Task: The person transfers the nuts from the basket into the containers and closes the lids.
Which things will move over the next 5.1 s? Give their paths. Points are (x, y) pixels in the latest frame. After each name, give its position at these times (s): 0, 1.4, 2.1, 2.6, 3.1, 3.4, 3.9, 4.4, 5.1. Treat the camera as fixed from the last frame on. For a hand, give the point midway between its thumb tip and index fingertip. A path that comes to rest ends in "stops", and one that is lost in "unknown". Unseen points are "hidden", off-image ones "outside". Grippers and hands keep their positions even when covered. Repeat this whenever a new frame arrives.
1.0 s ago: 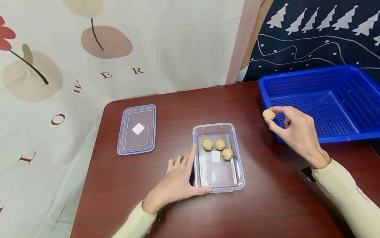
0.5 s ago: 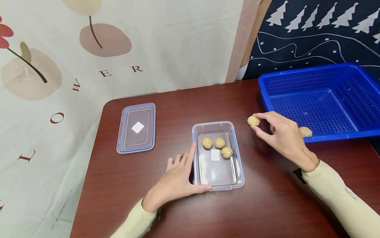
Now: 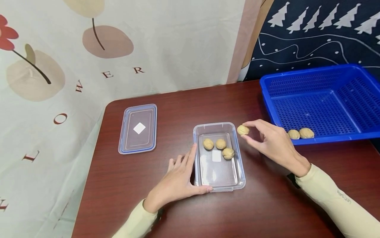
small walnut: (243, 130) (221, 152) (218, 153) stops
right hand: (239, 132) (217, 154) (215, 155) (214, 154) (219, 150) (226, 147) (239, 139) (252, 131) (275, 121)

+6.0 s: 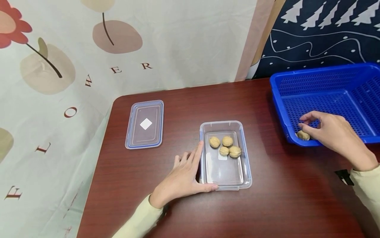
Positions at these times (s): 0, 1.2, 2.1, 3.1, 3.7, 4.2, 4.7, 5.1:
walnut: (303, 136) (303, 135) (303, 124) (296, 114) (287, 117) (276, 123) (263, 133) (254, 140)
right hand: (297, 124) (300, 133) (298, 123) (292, 116) (284, 118) (272, 124) (259, 134) (250, 142)

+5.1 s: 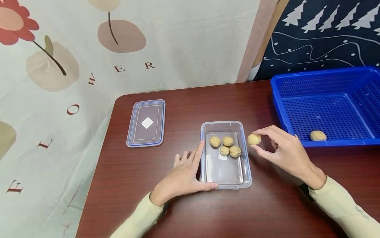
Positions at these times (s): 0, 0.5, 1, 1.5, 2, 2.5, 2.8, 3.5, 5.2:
walnut: (254, 139) (242, 148) (234, 157) (212, 161) stops
right hand: (250, 142) (237, 150) (229, 158) (230, 157) (246, 146) (269, 136) (281, 128) (300, 123) unknown

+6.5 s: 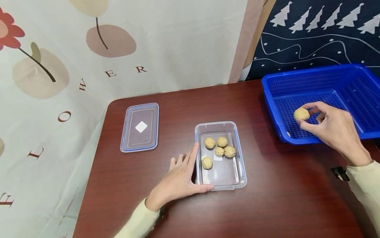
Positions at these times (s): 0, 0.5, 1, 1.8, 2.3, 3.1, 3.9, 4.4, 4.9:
large walnut: (302, 115) (297, 114) (286, 118) (264, 130) (247, 141) (229, 156) (228, 157) stops
right hand: (299, 116) (294, 115) (283, 119) (259, 132) (243, 144) (225, 157) (224, 159) (225, 157) (248, 142)

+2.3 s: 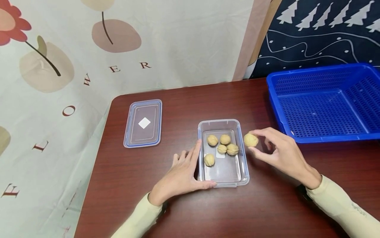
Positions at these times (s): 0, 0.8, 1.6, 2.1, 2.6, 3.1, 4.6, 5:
large walnut: (251, 139) (232, 154) (231, 155) stops
right hand: (247, 142) (228, 155) (226, 157) (228, 154) (251, 140) (281, 122) (285, 131) (286, 122)

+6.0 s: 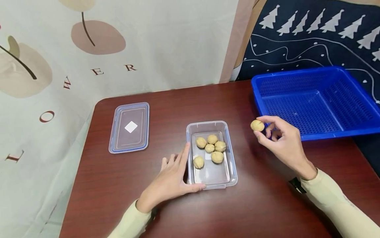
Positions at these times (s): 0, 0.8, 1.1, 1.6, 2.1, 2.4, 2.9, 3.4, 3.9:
walnut: (257, 126) (223, 150) (216, 155) (205, 156) stops
left hand: (192, 164) (192, 163) (192, 163) (192, 164) (189, 168) (182, 159) (112, 128) (109, 126) (109, 129)
right hand: (253, 129) (218, 152) (211, 156) (205, 158) (214, 165) (220, 164) stops

